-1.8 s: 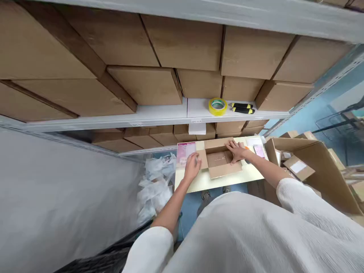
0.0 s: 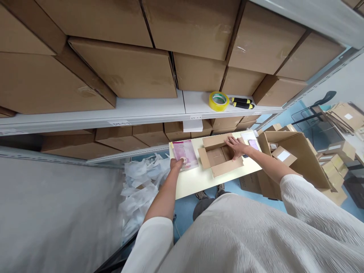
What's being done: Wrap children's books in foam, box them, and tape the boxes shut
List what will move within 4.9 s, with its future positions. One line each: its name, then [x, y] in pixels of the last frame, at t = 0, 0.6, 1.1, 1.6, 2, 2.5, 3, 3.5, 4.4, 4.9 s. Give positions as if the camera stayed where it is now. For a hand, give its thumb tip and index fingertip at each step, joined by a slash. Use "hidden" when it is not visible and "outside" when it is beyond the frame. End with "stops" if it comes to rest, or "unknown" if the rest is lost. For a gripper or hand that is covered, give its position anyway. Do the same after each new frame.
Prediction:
foam-wrapped pink book: [185, 154] [186, 154] [186, 154] [181, 148] [205, 132] [224, 142] [225, 152] [225, 153] [225, 153] hidden
right hand: [232, 162]/[224, 140] [232, 162]/[224, 140] [232, 162]/[224, 140] [231, 162]/[224, 140] [232, 162]/[224, 140] [230, 160]/[232, 136] [231, 158]/[232, 136] [233, 146]/[234, 135] [235, 149]/[235, 138] [238, 146]/[232, 143]

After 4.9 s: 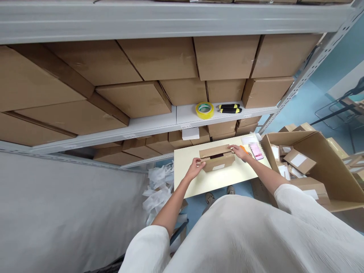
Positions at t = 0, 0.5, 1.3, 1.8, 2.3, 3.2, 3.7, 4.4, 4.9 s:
orange and blue tape dispenser: [245, 150] [245, 150] [242, 149] [225, 142] [220, 149] [220, 152] [218, 154] [218, 152] [216, 151]
left hand: [205, 162]/[201, 159] [206, 161]/[210, 159] [207, 162]/[209, 158] [207, 162]/[210, 157] [206, 163]/[209, 157] [211, 154]/[208, 151] [206, 155]/[199, 152] [193, 159]/[186, 157] [194, 161]/[187, 159]
right hand: [232, 150]/[227, 148] [232, 153]/[230, 149] [246, 152]/[246, 151] [231, 151]/[230, 143] [228, 155]/[225, 148] [228, 157]/[223, 150] [226, 158]/[224, 152] [229, 154]/[226, 149] [227, 153]/[224, 148]

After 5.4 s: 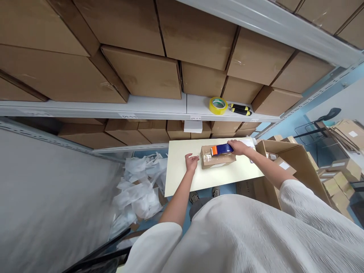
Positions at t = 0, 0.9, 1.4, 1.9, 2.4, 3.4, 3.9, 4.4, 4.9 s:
orange and blue tape dispenser: [222, 149] [221, 150] [224, 151] [240, 150] [248, 149] [239, 151] [238, 150] stops
left hand: [199, 156]/[192, 154] [213, 162]/[209, 144] stops
right hand: [232, 152]/[228, 147] [230, 152]/[226, 147] [235, 152]/[231, 149] [248, 153]/[245, 149] [254, 152]/[253, 148] [245, 153]/[242, 149] [243, 154]/[241, 147] [245, 150]/[241, 147] [243, 152]/[239, 149]

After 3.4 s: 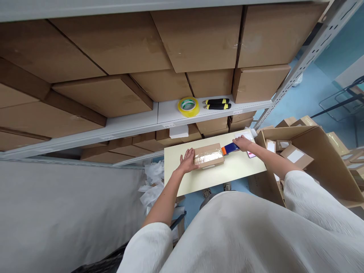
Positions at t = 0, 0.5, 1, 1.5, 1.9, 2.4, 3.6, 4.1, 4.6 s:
orange and blue tape dispenser: [231, 148] [230, 147] [228, 146] [227, 146] hidden hidden [160, 115] stops
left hand: [200, 166]/[196, 149] [201, 166]/[196, 149] [199, 166]/[196, 148] [200, 166]/[196, 148] [200, 167]/[196, 149] [201, 167]/[197, 149] [202, 169]/[197, 150] [200, 169]/[196, 150] [200, 155]/[196, 149]

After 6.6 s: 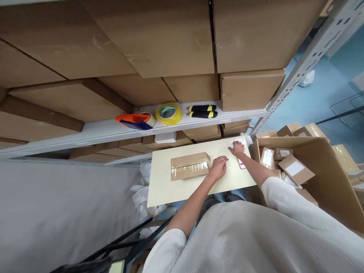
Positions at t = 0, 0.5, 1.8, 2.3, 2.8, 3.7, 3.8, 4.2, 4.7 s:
white shipping label: [235, 142] [235, 145] [226, 143] [215, 147] [207, 154] [188, 166] stops
left hand: [223, 164]/[229, 160] [223, 167]/[229, 163] [216, 147]/[216, 143] [208, 150]/[205, 147] [198, 154]/[194, 151] [177, 169]/[177, 168] stops
right hand: [230, 147]/[233, 145] [233, 145]/[233, 144] [242, 138]/[241, 138] [244, 142]/[243, 139] [216, 157]/[215, 149] [196, 163]/[197, 162] [197, 164]/[197, 162] stops

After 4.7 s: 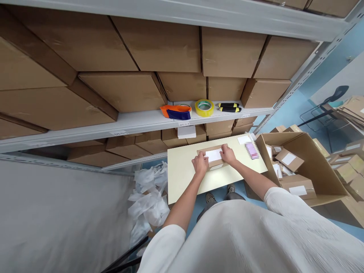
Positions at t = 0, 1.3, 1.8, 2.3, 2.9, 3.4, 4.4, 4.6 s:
small cardboard box: [214, 158] [214, 157] [236, 151] [277, 158] [293, 158] [276, 143] [274, 148] [274, 148]
white shipping label: [214, 155] [214, 155] [236, 150] [277, 155] [292, 158] [275, 142] [273, 145] [273, 145]
left hand: [206, 158]/[206, 156] [211, 167]/[203, 156] [232, 162]/[227, 149] [273, 161]/[271, 152] [286, 157]/[287, 150] [273, 141]/[277, 136] [268, 158]/[269, 152] [258, 162]/[259, 155]
right hand: [222, 151]/[221, 149] [222, 160]/[227, 150] [248, 154]/[251, 148] [294, 161]/[293, 157] [310, 167]/[309, 163] [287, 157]/[285, 153] [279, 164]/[275, 161] [270, 164]/[265, 161]

